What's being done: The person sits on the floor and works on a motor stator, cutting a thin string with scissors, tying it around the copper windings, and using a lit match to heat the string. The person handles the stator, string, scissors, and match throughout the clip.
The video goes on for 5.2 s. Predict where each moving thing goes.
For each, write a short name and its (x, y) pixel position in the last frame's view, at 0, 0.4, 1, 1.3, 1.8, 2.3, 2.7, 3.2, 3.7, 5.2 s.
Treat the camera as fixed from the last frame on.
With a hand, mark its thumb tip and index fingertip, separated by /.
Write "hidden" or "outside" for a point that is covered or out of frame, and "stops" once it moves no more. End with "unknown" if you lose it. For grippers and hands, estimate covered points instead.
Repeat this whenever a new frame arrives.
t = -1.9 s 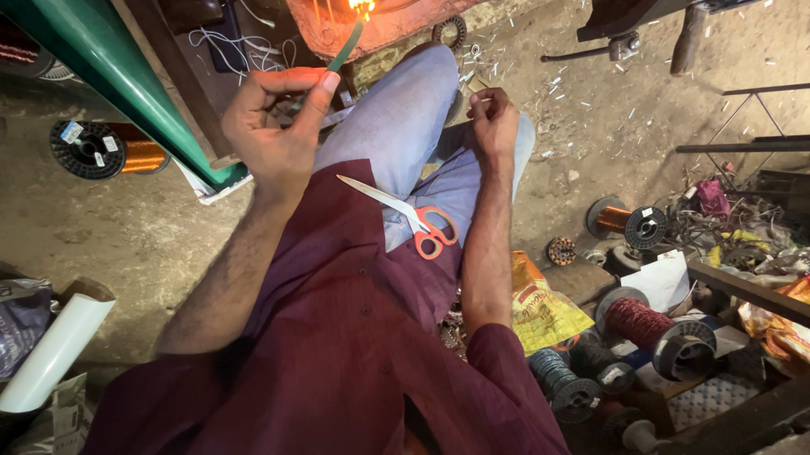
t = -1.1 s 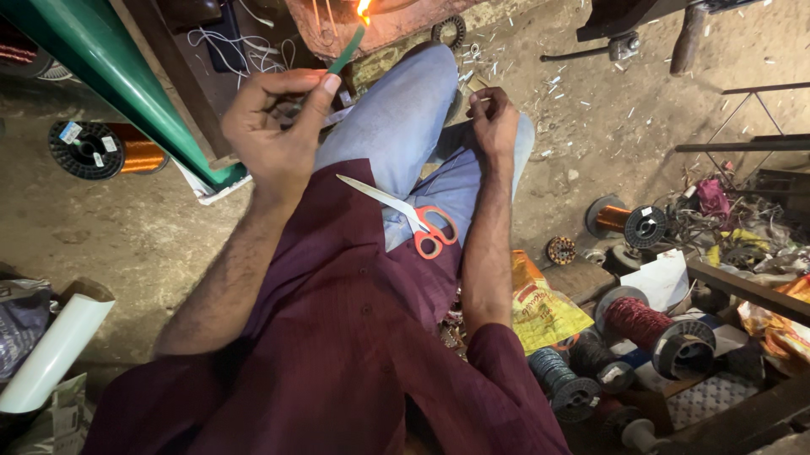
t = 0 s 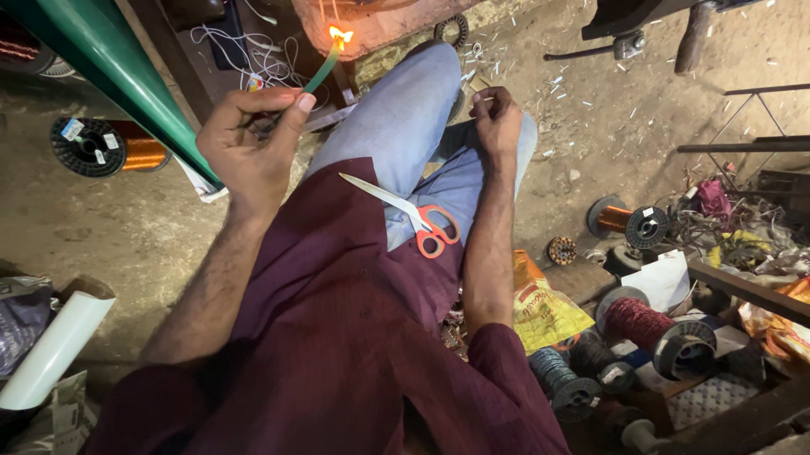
green insulation strip: (321, 72) (318, 72) (331, 67) (415, 88) (664, 175) (767, 199) outside outside outside hidden
left hand: (303, 101)/(285, 99) (299, 103)/(284, 100) (311, 98)/(293, 96) (391, 119)/(375, 114) (609, 191)/(612, 183) (657, 212)/(669, 187) (466, 174)/(467, 158) (466, 169)/(465, 153) stops
right hand: (475, 96)/(480, 96) (476, 97)/(480, 96) (476, 96)/(480, 96) (482, 103)/(481, 102) (594, 205)/(612, 197) (712, 225)/(732, 225) outside outside outside outside

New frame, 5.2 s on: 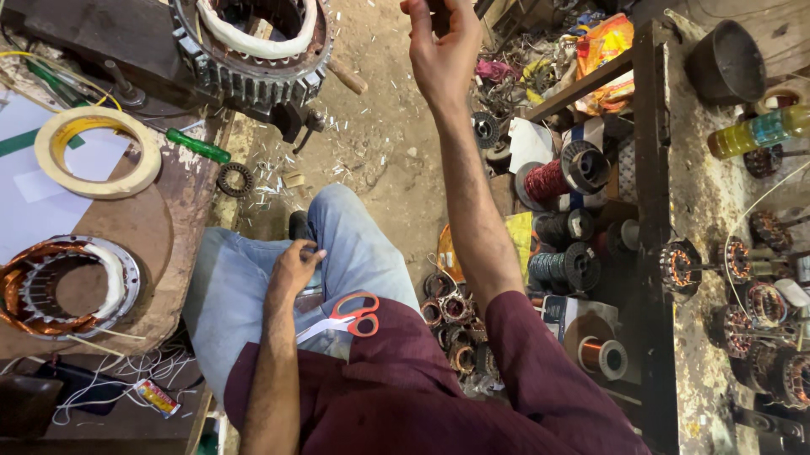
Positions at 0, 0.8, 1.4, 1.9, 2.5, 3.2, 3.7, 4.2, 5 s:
right hand: outside (422, 5)/(423, 15) (423, 4)/(422, 15) (426, 9)/(423, 26) (428, 24)/(429, 18) (423, 34)/(425, 26) (424, 33)/(427, 27) (424, 33)/(427, 24) (421, 37)/(425, 31)

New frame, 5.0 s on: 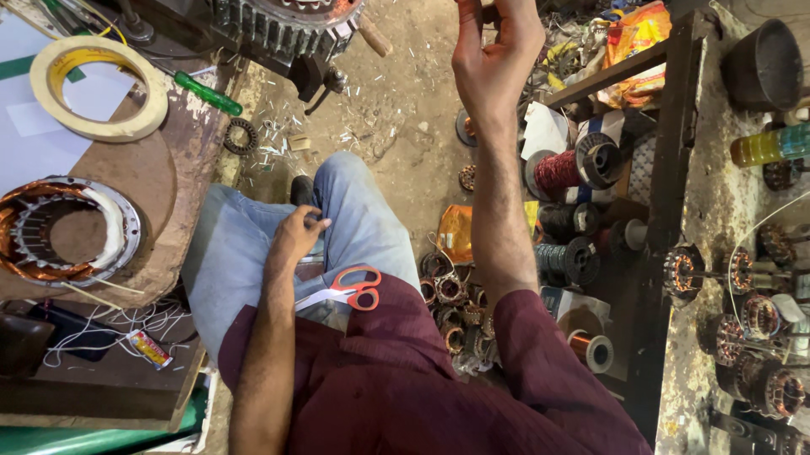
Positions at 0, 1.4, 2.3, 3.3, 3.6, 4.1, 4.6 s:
green insulation strip: hidden (305, 40) (298, 22) (296, 24) (300, 30) (315, 37) (316, 34)
right hand: outside (355, 55)/(355, 38) (349, 39)/(346, 19) (344, 38)/(344, 20) (342, 40)/(340, 22) (345, 41)/(345, 32) (345, 40)/(346, 26)

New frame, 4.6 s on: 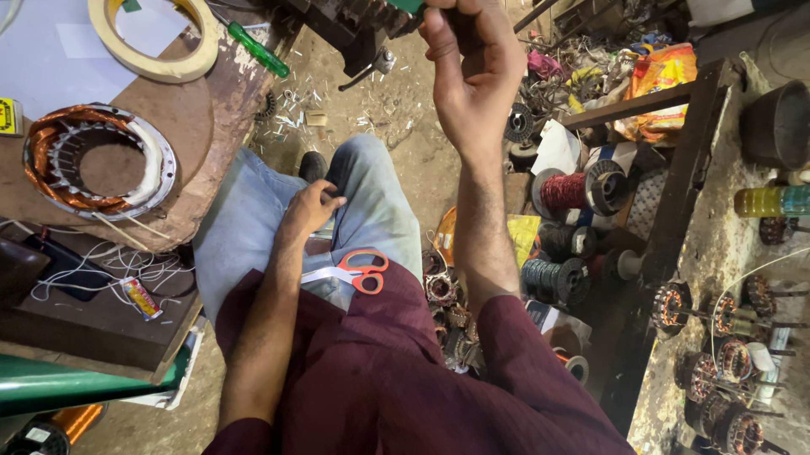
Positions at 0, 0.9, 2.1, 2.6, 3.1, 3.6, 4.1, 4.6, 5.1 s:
green insulation strip: (406, 5) outside hidden hidden hidden hidden hidden (541, 2) (562, 123)
right hand: (434, 18)/(439, 4) (492, 7)/(496, 0) outside outside outside outside outside (567, 28)/(579, 11) (568, 148)/(575, 139)

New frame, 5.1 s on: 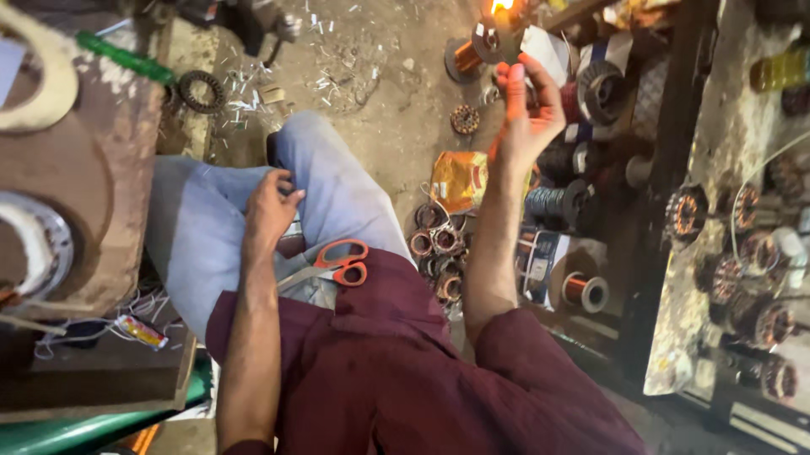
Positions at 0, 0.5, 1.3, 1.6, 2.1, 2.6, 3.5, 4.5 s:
green insulation strip: (505, 40) (463, 127) (435, 137) (410, 130) (414, 134) (418, 131) (415, 133) (462, 106)
orange-handled scissors: (311, 270) (311, 270) (311, 270) (311, 270) (339, 262) (454, 223) (426, 200) (433, 154)
left hand: (301, 190)/(287, 175) (438, 148)/(441, 151) (423, 150)/(421, 150) (398, 139)/(397, 139) (402, 141)/(401, 142) (404, 140)/(404, 144) (403, 140)/(402, 140) (380, 212)/(372, 201)
right hand: (517, 70)/(524, 57) (464, 144)/(481, 139) (441, 160)/(446, 158) (392, 251)/(390, 240) (364, 260)/(357, 242) (455, 246)/(456, 239) (430, 225)/(442, 227) (445, 170)/(428, 181)

